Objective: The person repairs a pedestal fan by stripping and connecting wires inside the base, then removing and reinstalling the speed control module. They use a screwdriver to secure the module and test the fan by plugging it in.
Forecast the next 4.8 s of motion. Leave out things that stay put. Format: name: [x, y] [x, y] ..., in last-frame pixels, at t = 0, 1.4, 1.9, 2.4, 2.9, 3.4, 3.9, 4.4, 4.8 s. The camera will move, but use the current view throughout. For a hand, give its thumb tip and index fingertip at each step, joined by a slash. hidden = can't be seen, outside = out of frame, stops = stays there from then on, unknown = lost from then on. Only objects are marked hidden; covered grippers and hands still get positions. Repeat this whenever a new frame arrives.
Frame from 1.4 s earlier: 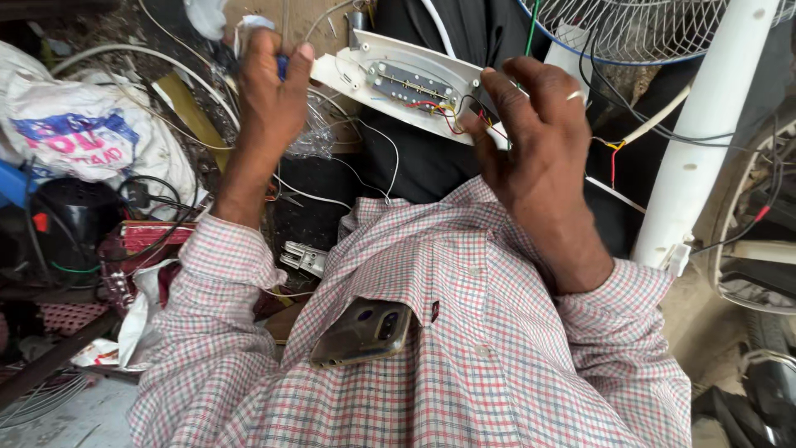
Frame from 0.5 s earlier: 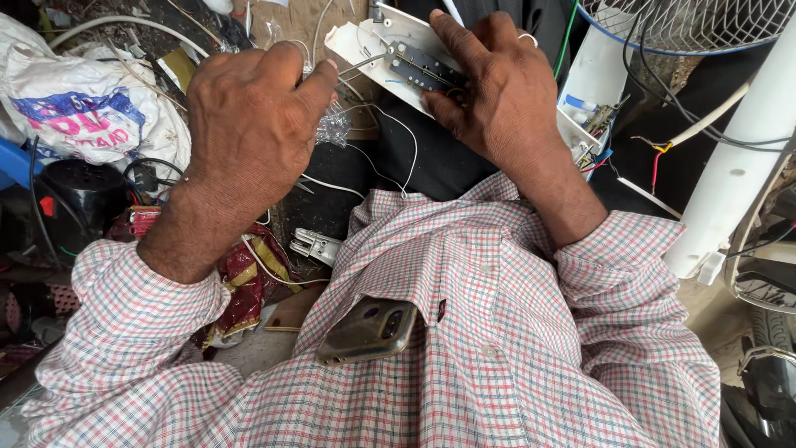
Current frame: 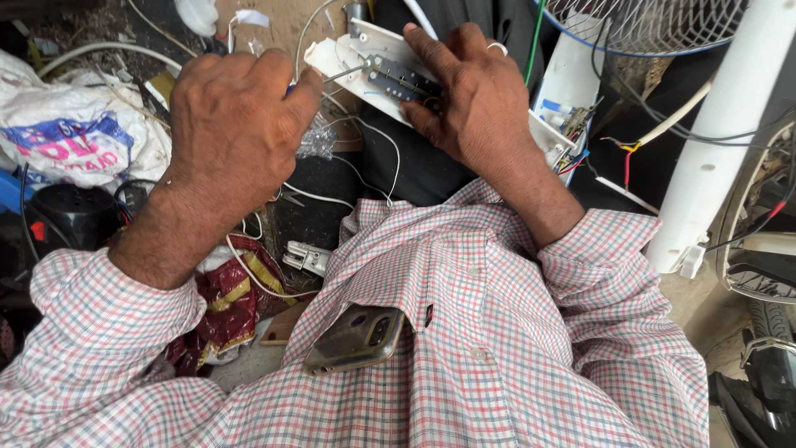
blue-handled screwdriver: [323, 81] [325, 71] [309, 66] [297, 70] [328, 65] [354, 64] [357, 58] [335, 62] [366, 38]
white plastic switch cover: [423, 87] [425, 97] [423, 98] [429, 101] [431, 98] [437, 92] [444, 85] [435, 86] [442, 90]
left hand: [292, 103]/[302, 83] [293, 94]/[296, 85] [306, 78]/[292, 73] [302, 74]/[283, 64] [331, 74]/[315, 65] [328, 82]/[323, 46] [329, 49]/[326, 40] [310, 47]/[301, 53] [383, 53]/[365, 34]
right hand: [410, 112]/[417, 29] [395, 99]/[399, 25] [402, 102]/[401, 26] [398, 101]/[402, 14] [401, 107]/[408, 31] [403, 110]/[411, 31] [405, 107]/[414, 25] [409, 107]/[418, 27] [407, 108]/[419, 20]

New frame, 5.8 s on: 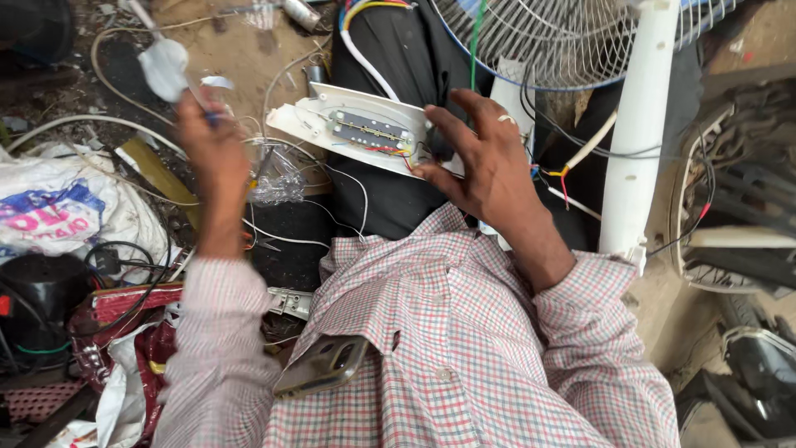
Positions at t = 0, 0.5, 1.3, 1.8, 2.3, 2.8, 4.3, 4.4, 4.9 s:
blue-handled screwdriver: [206, 109] [363, 170] [388, 158] hidden hidden hidden hidden hidden hidden
white plastic switch cover: [392, 134] [381, 140] [381, 137] [383, 130] [380, 132] [381, 135] [386, 127] [383, 133] [376, 111]
grey push-button speed switch module: [371, 131] [362, 136] [363, 133] [367, 129] [359, 131] [361, 133] [387, 134] [387, 145] hidden
left hand: [233, 86]/[222, 55] [356, 188]/[353, 178] [364, 193]/[355, 189] [356, 184]/[346, 172] [352, 198]/[352, 182] [334, 191]/[337, 175] [360, 177]/[359, 159] [364, 172]/[358, 159] [379, 179]/[379, 156]
right hand: [416, 177]/[432, 114] [394, 175]/[410, 137] [392, 169]/[405, 140] [388, 165]/[404, 142] [390, 166]/[402, 144] [380, 165]/[401, 148] [386, 166]/[403, 149] [385, 164]/[402, 147] [399, 167]/[407, 143]

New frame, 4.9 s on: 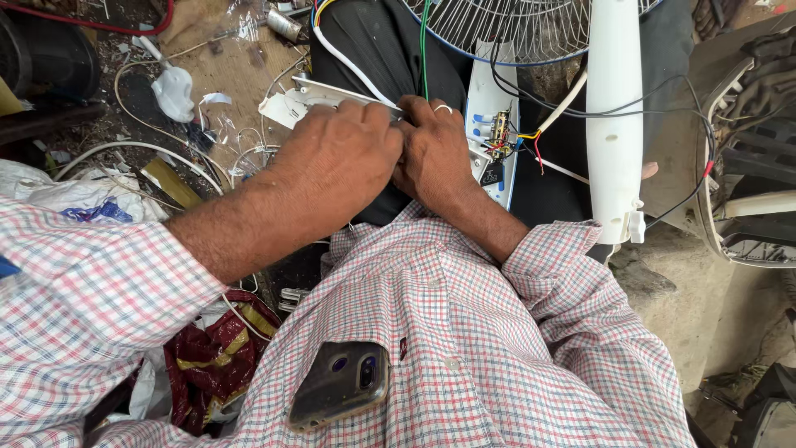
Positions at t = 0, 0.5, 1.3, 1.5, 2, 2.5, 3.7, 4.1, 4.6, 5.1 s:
blue-handled screwdriver: hidden hidden [216, 81] [241, 133] [241, 126] [248, 135] stops
white plastic switch cover: [361, 105] [374, 107] [368, 130] [370, 127] [373, 122] [391, 128] [376, 128] [376, 128] [376, 128] [336, 131]
grey push-button speed switch module: hidden hidden [348, 124] [350, 121] [355, 123] [371, 133] [335, 147] [500, 207] [526, 229] [547, 190]
left hand: [361, 165]/[359, 143] [366, 165]/[356, 147] [222, 77]/[222, 74] [243, 109]/[228, 94] [246, 85]/[215, 54] [358, 142]/[360, 114] [349, 179]/[329, 115] [471, 200]/[494, 167] [495, 228]/[513, 202] [310, 172]/[308, 97]
right hand: [388, 157]/[394, 131] [394, 155]/[394, 125] [381, 136]/[385, 124] [390, 130]/[393, 118] [399, 132]/[397, 119] [469, 110]/[468, 107] [506, 208]/[520, 212] [514, 251]/[521, 167] [498, 243]/[504, 201] [545, 221]/[543, 183]

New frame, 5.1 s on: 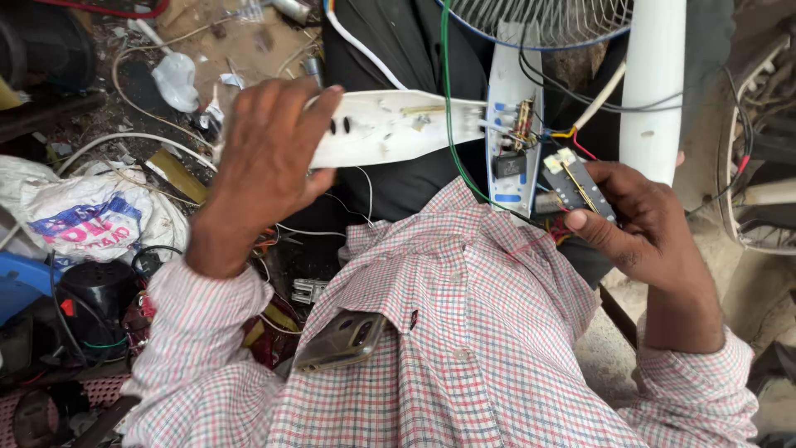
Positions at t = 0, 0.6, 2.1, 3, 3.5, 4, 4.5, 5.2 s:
white plastic switch cover: [361, 127] [200, 128] [250, 119] stops
grey push-button speed switch module: [577, 187] [575, 176] [517, 185] [663, 166] [601, 202] [521, 161] [514, 160] [462, 179]
brass-coloured wired switch module: [524, 122] [524, 122] [524, 122] [521, 133] hidden hidden hidden [565, 89]
left hand: [330, 167]/[331, 91] [211, 170]/[164, 113] [473, 200]/[481, 142] [508, 168]/[521, 123] unknown
right hand: [575, 219]/[571, 178] [570, 207]/[570, 165] [513, 210]/[524, 181] [668, 210]/[633, 200] [605, 235]/[582, 236] [522, 176]/[528, 202] [539, 163]/[516, 184] [519, 140]/[532, 143]

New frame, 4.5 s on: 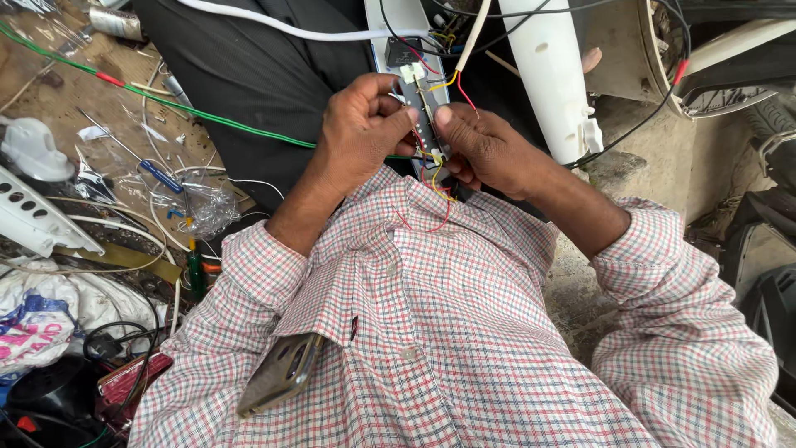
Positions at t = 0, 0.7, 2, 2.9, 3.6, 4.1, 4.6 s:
grey push-button speed switch module: [422, 112] [370, 153] [421, 266] [368, 72] [366, 71] [367, 70] [345, 54]
blue and white plastic switch cover: [404, 56] [404, 56] [354, 55] outside outside outside outside
left hand: [417, 98]/[413, 75] [346, 145]/[355, 116] [388, 262]/[398, 211] [348, 71]/[332, 28] [360, 79]/[328, 32] [352, 76]/[335, 19] [327, 55]/[299, 14]
right hand: [446, 107]/[436, 135] [424, 87]/[439, 86] [425, 118]/[413, 94] [397, 80]/[382, 32] [397, 93]/[387, 54] [396, 97]/[386, 48] [401, 183]/[400, 150]

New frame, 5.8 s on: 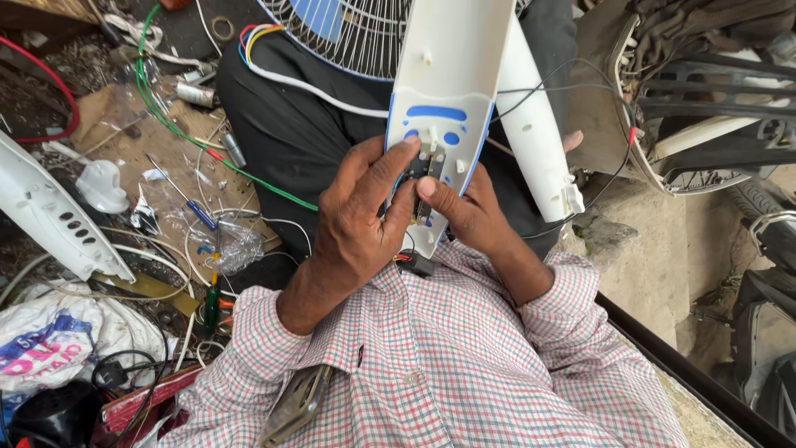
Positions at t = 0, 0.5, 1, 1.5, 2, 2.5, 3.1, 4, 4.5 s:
grey push-button speed switch module: [423, 174] [411, 177] [398, 171] [364, 184] [367, 181] [415, 180] [423, 178] [428, 173] [455, 127]
blue and white plastic switch cover: [438, 112] [424, 113] [405, 99] [374, 130] [377, 124] [419, 113] [429, 107] [436, 97] [489, 57]
left hand: [413, 185]/[406, 139] [404, 186]/[396, 138] [408, 211]/[385, 146] [375, 212]/[357, 145] [384, 224]/[361, 157] [428, 222]/[409, 163] [406, 206]/[375, 140] [378, 208]/[359, 154] [425, 284]/[374, 206]
right hand: [427, 184]/[412, 161] [415, 186]/[401, 156] [454, 147]/[408, 137] [416, 178]/[396, 147] [407, 200]/[401, 160] [412, 184]/[409, 152] [416, 180]/[419, 147] [431, 171]/[417, 149] [458, 123]/[455, 107]

